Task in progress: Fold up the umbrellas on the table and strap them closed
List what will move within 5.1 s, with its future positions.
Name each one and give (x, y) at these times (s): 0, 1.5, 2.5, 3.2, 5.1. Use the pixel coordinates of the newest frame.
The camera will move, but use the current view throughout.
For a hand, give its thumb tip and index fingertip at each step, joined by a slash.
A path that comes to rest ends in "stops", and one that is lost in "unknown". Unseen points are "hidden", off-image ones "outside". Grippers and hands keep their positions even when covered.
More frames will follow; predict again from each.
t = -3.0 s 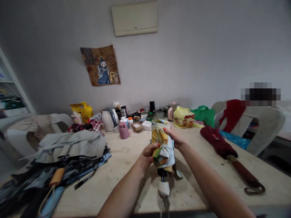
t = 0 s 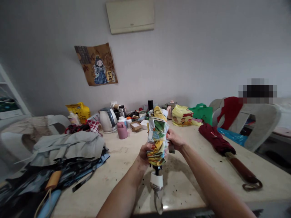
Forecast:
yellow floral umbrella with white handle: (157, 140) (158, 137) (156, 137) (157, 133) (156, 136)
left hand: (154, 148)/(163, 142) (158, 148)/(162, 139) (164, 148)/(161, 137) (159, 145)/(155, 132) unknown
right hand: (165, 136)/(160, 135) (161, 134)/(159, 131) (157, 136)/(160, 137) (165, 128)/(167, 130) (159, 135)/(163, 139)

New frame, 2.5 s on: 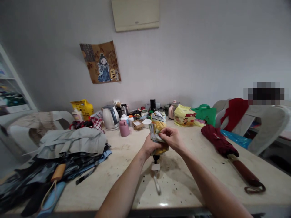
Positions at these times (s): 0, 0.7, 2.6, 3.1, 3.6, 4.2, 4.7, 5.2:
yellow floral umbrella with white handle: (158, 136) (160, 132) (158, 135) (150, 133) (156, 133) stops
left hand: (165, 147)/(163, 136) (161, 144)/(157, 130) unknown
right hand: (159, 134)/(162, 136) (168, 127)/(170, 129) (161, 134)/(165, 138) (164, 132)/(167, 135) (165, 134)/(166, 135) (161, 134)/(161, 136) (161, 135)/(159, 137) (167, 131)/(168, 135)

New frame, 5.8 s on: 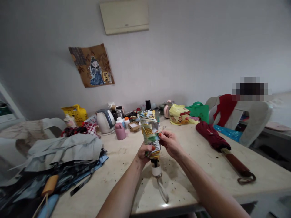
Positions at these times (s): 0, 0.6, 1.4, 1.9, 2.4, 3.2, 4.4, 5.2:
yellow floral umbrella with white handle: (151, 137) (154, 140) (164, 142) (168, 143) (168, 146) (167, 142) (158, 137) (190, 130)
left hand: (153, 148)/(157, 143) (152, 150)/(162, 146) (165, 154)/(172, 151) (164, 160)/(171, 153) (171, 164)/(175, 156) (165, 144)/(168, 146) (154, 135)/(160, 138) (175, 162)/(173, 147)
right hand: (159, 134)/(161, 139) (160, 134)/(164, 128) (163, 131)/(167, 124) (170, 129)/(171, 123) (167, 129)/(172, 122) (172, 122)/(172, 122) (171, 138)/(172, 141) (193, 137)/(194, 136)

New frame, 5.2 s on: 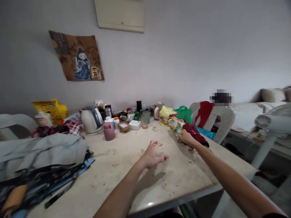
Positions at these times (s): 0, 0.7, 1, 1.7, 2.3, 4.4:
yellow floral umbrella with white handle: (178, 130) (191, 144) stops
light grey umbrella with wooden handle: (41, 156) (41, 156) (40, 157) (121, 129) (157, 164) (152, 177)
left hand: (166, 159)/(165, 145) (87, 161)/(85, 155) (13, 203)/(10, 192) (51, 119)/(64, 112) (150, 128)/(147, 112) unknown
right hand: (181, 136)/(181, 136) (150, 145)/(149, 140) (152, 145)/(150, 143) (154, 135)/(152, 133) (171, 124)/(163, 122) (144, 152)/(138, 139)

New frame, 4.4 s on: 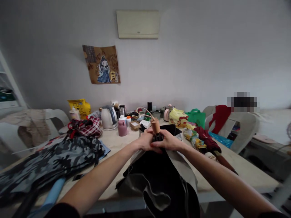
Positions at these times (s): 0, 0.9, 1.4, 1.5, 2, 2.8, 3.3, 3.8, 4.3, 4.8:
light grey umbrella with wooden handle: (158, 170) (169, 127) (169, 130) (168, 130) (171, 129) (163, 127) (150, 127) (143, 128) (141, 128) (144, 128)
right hand: (152, 146)/(148, 136) (175, 116)/(175, 116) (165, 123)/(165, 123) (163, 124)/(163, 124) (160, 129)/(158, 129) (159, 149)/(152, 143) (164, 156)/(151, 135) (153, 141)/(149, 140) (160, 141)/(160, 135) (156, 151)/(152, 148)

